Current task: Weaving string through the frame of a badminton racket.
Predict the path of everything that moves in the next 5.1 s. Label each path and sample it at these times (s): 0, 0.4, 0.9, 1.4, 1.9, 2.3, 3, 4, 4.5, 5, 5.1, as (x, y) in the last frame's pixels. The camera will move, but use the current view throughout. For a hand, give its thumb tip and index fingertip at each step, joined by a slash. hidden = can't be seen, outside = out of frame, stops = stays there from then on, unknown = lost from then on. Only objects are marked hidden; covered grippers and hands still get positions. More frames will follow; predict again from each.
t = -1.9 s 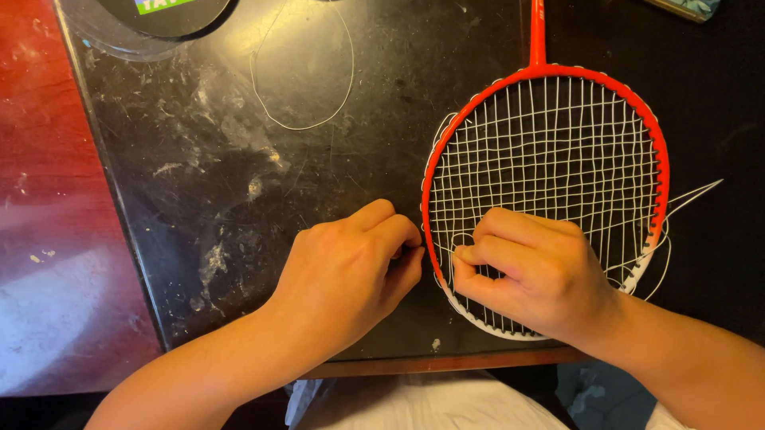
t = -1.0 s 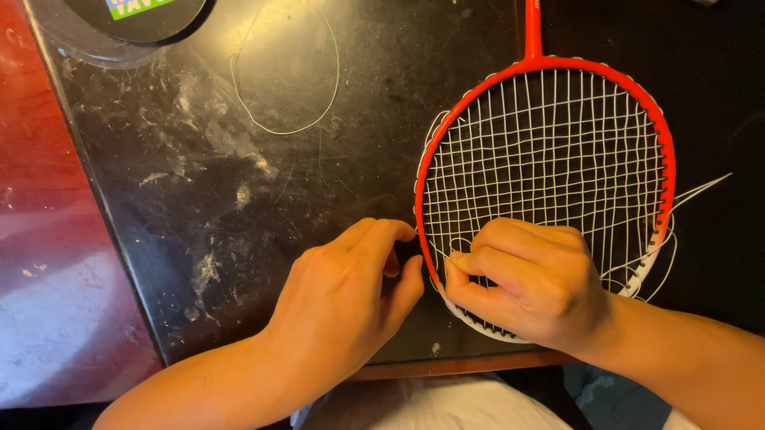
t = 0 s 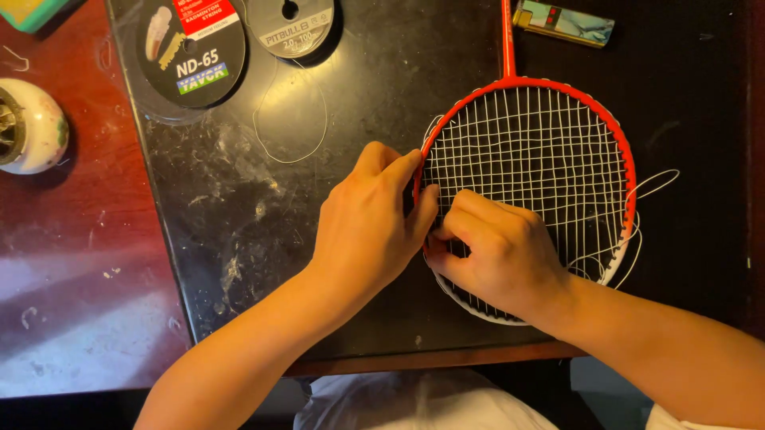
red and white badminton racket: (526, 197) (531, 213) (523, 209) (512, 213) (504, 206) stops
long white racket string: (433, 241) (437, 254) (437, 246) (430, 250) (432, 256) (433, 257) (430, 252) (428, 236) stops
left hand: (430, 191)/(415, 157) (436, 202)/(429, 176) (430, 247)/(421, 183) (422, 249)/(419, 188) (418, 251)/(417, 190) (419, 252)/(417, 190) (418, 254)/(417, 191) (416, 254)/(415, 192) (414, 248)/(414, 193) (416, 238)/(404, 200) (416, 239)/(405, 201)
right hand: (435, 248)/(453, 242) (443, 259)/(462, 254) (445, 253)/(461, 254) (438, 264)/(440, 243) (436, 268)/(448, 250) (436, 270)/(455, 254) (438, 260)/(439, 245) (435, 257)/(437, 236) (438, 253)/(442, 239) (440, 259)/(434, 234) (440, 255)/(435, 234)

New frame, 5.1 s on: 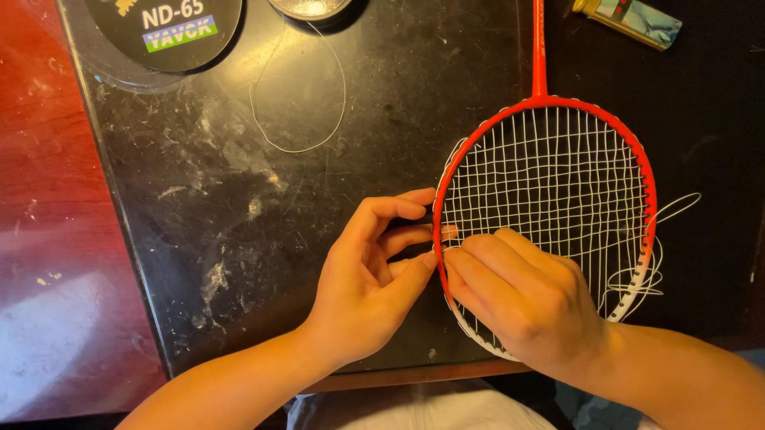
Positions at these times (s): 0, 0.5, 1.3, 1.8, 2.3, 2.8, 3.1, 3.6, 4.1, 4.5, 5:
long white racket string: (447, 248) (447, 249) (451, 253) (453, 265) (453, 264) (449, 259) (470, 257) (464, 255) (462, 260) (462, 258) (434, 263)
left hand: (432, 258)/(422, 214) (430, 263)/(425, 219) (427, 264)/(426, 218) (430, 266)/(429, 199) (428, 265)/(426, 197) (428, 265)/(430, 199) (426, 265)/(431, 200) (429, 276)/(438, 200) (436, 273)/(445, 214) (437, 271)/(444, 206) (416, 280)/(433, 200)
right hand: (458, 276)/(457, 255) (456, 273)/(457, 250) (457, 263)/(466, 254) (464, 271)/(472, 263) (467, 268)/(469, 260) (456, 274)/(462, 257) (487, 279)/(479, 249) (477, 275)/(473, 256) (479, 273)/(471, 256) (473, 269)/(468, 254) (473, 273)/(467, 238)

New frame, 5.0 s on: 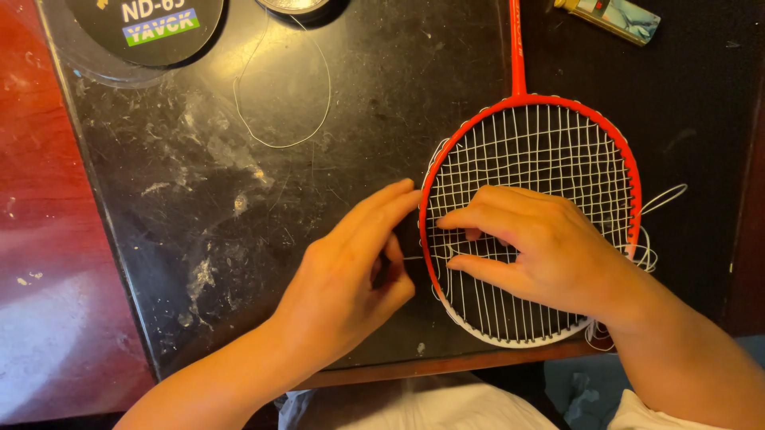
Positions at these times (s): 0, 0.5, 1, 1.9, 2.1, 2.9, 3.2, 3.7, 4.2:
red and white badminton racket: (530, 220) (530, 220) (507, 223) (521, 227) (512, 233) (497, 247) (501, 235) stops
long white racket string: (414, 258) (392, 287) (404, 264) (396, 283) (423, 255) (241, 258) (352, 285) (332, 265) (320, 201)
left hand: (397, 276)/(411, 195) (253, 253)/(267, 201) (390, 265)/(388, 253) (336, 266)/(344, 227) (420, 282)/(408, 236) (143, 198)/(145, 222) (362, 270)/(348, 244) (307, 265)/(306, 249) (234, 252)/(275, 187)
right hand: (453, 267)/(446, 233) (503, 225)/(501, 207) (576, 128)/(587, 106) (596, 120)/(600, 108) (597, 120)/(594, 111) (577, 141)/(561, 120) (577, 134)/(561, 118) (590, 127)/(571, 117) (586, 128)/(568, 118)

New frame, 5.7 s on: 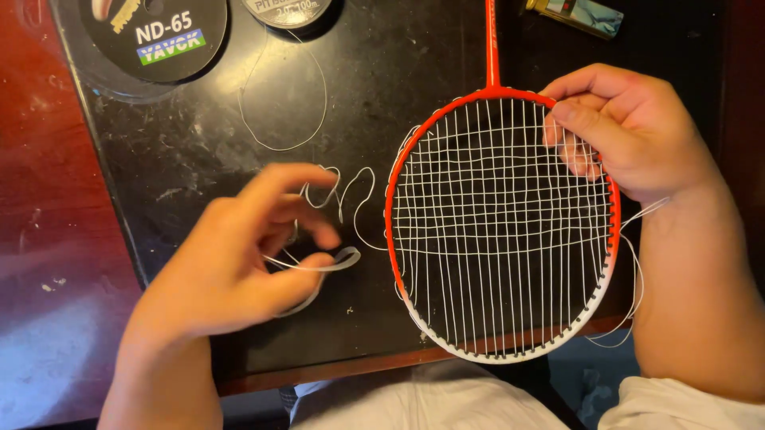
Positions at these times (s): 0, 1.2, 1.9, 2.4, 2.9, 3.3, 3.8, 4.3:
long white racket string: (335, 227) (393, 228) (143, 182) (316, 167) (319, 168) (131, 196) (298, 179) (187, 197)
left hand: (312, 250)/(310, 168) (360, 279)/(361, 242) (137, 186)/(133, 186) (317, 330)/(348, 228) (365, 262)/(357, 249) (98, 206)/(87, 218) (378, 259)/(377, 238) (192, 205)/(174, 200)

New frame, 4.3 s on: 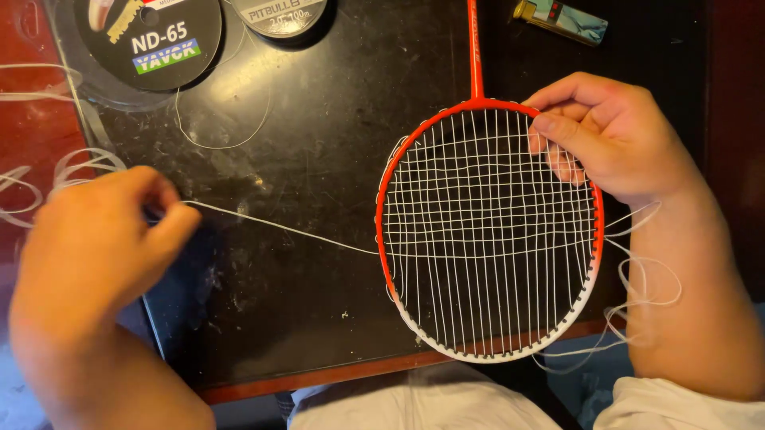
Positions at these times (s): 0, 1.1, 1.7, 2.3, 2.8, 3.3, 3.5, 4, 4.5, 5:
red and white badminton racket: (490, 229) (488, 227) (489, 227) (488, 227) (489, 225) (490, 227) (490, 229) (489, 226) (474, 231) (478, 232)
long white racket string: (185, 203) (111, 193) (250, 189) (161, 180) (310, 199) (309, 187) (289, 194) (187, 149) (244, 170) (242, 179)
left hand: (190, 211)/(172, 207) (91, 186)/(85, 198) (330, 268)/(298, 250) (163, 183)/(148, 182) (367, 340)/(373, 312) (354, 276)/(343, 271) (265, 230)/(254, 228) (260, 277)/(255, 206) (354, 257)/(356, 227) (349, 277)/(362, 255)

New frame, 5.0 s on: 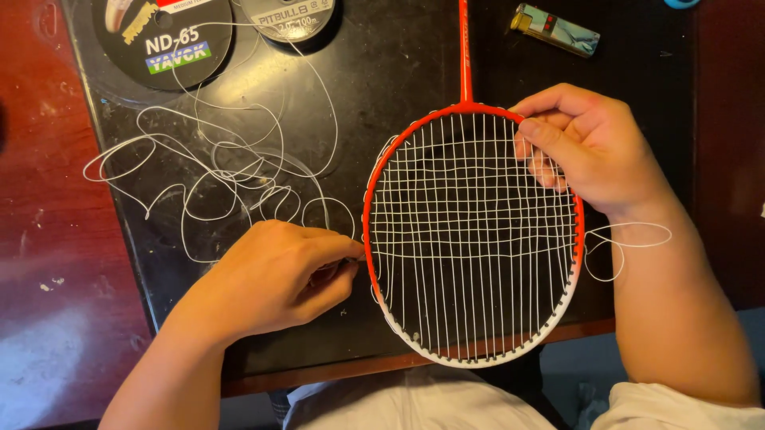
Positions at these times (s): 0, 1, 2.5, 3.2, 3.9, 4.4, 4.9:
red and white badminton racket: (473, 235) (474, 232) (478, 237) (470, 226) (463, 224) (451, 228) (445, 228)
long white racket string: (245, 179) (245, 212) (228, 215) (193, 192) (209, 204) (255, 206) (265, 202)
left hand: (347, 277)/(360, 256) (349, 310)/(368, 289) (358, 274)/(359, 264) (275, 225)/(262, 239) (310, 270)/(341, 229) (348, 222)/(389, 193) (346, 221)/(381, 195)
right hand: (526, 125)/(514, 120) (525, 127)/(513, 120) (523, 129)/(510, 122) (525, 129)/(513, 120) (509, 124)/(516, 111) (496, 141)/(504, 125) (462, 234)/(447, 227)

